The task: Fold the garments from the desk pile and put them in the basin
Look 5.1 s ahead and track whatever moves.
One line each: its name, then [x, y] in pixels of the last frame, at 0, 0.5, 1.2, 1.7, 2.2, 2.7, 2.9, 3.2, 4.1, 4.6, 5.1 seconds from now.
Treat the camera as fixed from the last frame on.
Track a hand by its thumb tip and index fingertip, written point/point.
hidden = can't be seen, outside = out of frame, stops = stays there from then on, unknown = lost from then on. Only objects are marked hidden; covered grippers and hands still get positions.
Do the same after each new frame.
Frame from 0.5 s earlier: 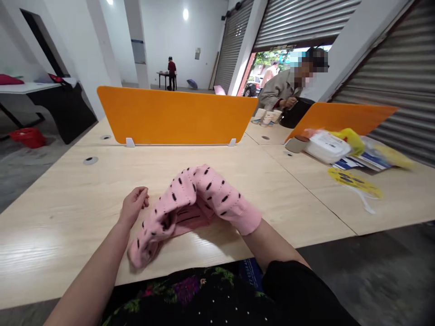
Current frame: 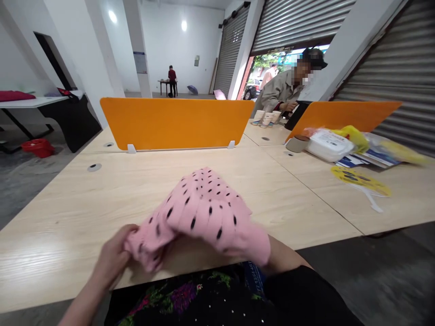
pink sweater with black dashes: [200, 217] [176, 206] [179, 214] [177, 215] [175, 213] [176, 212] [176, 212] [177, 213] [176, 217] [175, 215] [182, 215]
left hand: [129, 244]/[136, 228] [137, 142]/[122, 128] [144, 201]/[144, 190] [141, 194]/[146, 184] [142, 193]/[146, 187] [140, 191]/[144, 189] [141, 192]/[144, 190] [141, 193]/[143, 189] [141, 190]/[141, 188] [144, 190]/[141, 185] [145, 191]/[136, 180]

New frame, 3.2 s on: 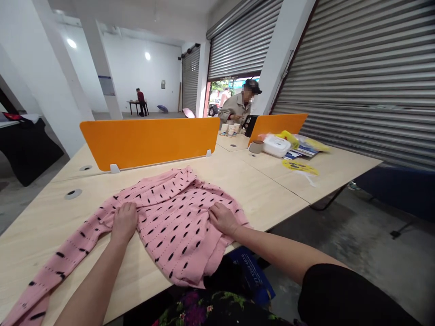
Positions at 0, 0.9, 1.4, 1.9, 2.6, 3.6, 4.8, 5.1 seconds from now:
left hand: [135, 210]/[137, 206] [135, 207]/[133, 206] [138, 207]/[134, 202] [139, 207]/[127, 198] [136, 196]/[133, 190] [139, 284]/[147, 264] [188, 210]/[182, 198] [192, 213]/[187, 203]
right hand: [210, 211]/[211, 216] [180, 199]/[174, 192] [167, 202]/[164, 201] [218, 152]/[222, 154] [188, 192]/[189, 185] [212, 211]/[209, 202] [198, 223]/[192, 210] [218, 174]/[215, 171]

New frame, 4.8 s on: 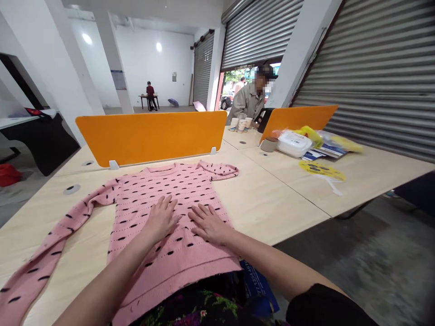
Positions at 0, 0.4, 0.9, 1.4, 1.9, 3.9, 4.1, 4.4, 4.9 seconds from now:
pink sweater with black dashes: [170, 226] [171, 218] [168, 215] [169, 217] [172, 221] [174, 222] [175, 220] [175, 217] [172, 220]
left hand: [181, 216]/[177, 201] [186, 218]/[183, 205] [185, 219]/[184, 205] [187, 217]/[184, 205] [186, 217]/[184, 206] [151, 196]/[148, 189] [148, 197]/[145, 192] [88, 220]/[94, 224] [32, 216]/[39, 215]
right hand: [191, 231]/[187, 214] [220, 175]/[217, 171] [230, 160]/[230, 158] [247, 152]/[248, 153] [171, 168]/[172, 169] [181, 179]/[183, 175] [151, 199]/[151, 191] stops

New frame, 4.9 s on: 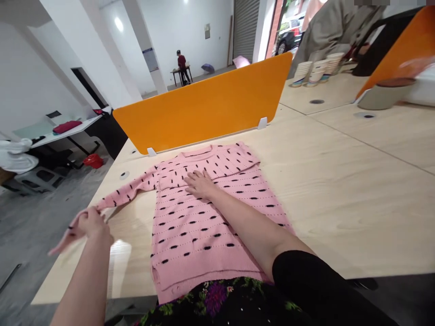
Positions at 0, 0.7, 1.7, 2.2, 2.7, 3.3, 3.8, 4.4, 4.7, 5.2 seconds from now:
pink sweater with black dashes: [207, 208] [205, 208] [203, 208] [199, 213] [199, 211] [200, 211] [198, 209] [200, 212] stops
left hand: [96, 200]/[100, 199] [180, 181]/[173, 172] [166, 178]/[157, 174] [158, 179]/[156, 171] [168, 179]/[168, 174] [189, 189]/[182, 181] [193, 191]/[187, 181] [197, 194]/[192, 183] stops
right hand: [185, 188]/[183, 180] [218, 147]/[216, 152] [239, 158]/[245, 152] [230, 157]/[231, 148] [222, 162]/[224, 157] [210, 181]/[212, 170] [204, 177]/[209, 165] [199, 188]/[200, 176] [215, 175]/[211, 175] [219, 175]/[213, 175]

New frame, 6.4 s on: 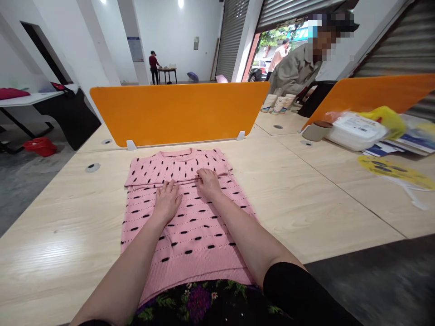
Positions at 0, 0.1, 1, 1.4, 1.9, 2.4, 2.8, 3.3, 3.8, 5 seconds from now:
left hand: [180, 194]/[178, 185] [180, 194]/[178, 186] [181, 194]/[179, 186] [181, 194]/[179, 186] [181, 194]/[179, 186] [181, 193]/[176, 182] [182, 194]/[179, 183] [177, 180]/[174, 178] [173, 182]/[172, 176] [179, 223]/[180, 205]
right hand: [201, 179]/[195, 177] [200, 178]/[195, 178] [208, 174]/[200, 172] [203, 178]/[199, 178] [208, 171]/[203, 165] [202, 169]/[204, 165] [200, 172]/[201, 164] [205, 174]/[202, 163] [218, 172]/[210, 170] [194, 183]/[191, 172]

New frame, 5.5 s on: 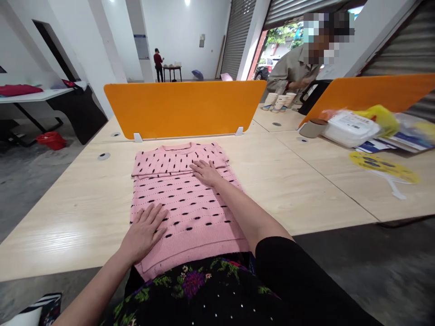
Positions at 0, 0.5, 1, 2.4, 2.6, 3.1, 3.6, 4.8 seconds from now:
pink sweater with black dashes: [186, 199] [189, 198] [188, 199] [189, 201] [190, 201] [187, 221] [181, 190] [182, 191]
left hand: [166, 228]/[167, 210] [165, 229]/[166, 211] [160, 259]/[164, 244] [130, 259]/[147, 248] [130, 250]/[146, 240] [100, 270]/[123, 251] [136, 169]/[134, 177] [156, 199]/[153, 187]
right hand: [194, 172]/[189, 166] [214, 222]/[207, 211] [234, 242]/[228, 231] [255, 237]/[244, 223] [257, 234]/[248, 224] [273, 243]/[262, 243] [219, 159]/[222, 166] [217, 180]/[217, 172]

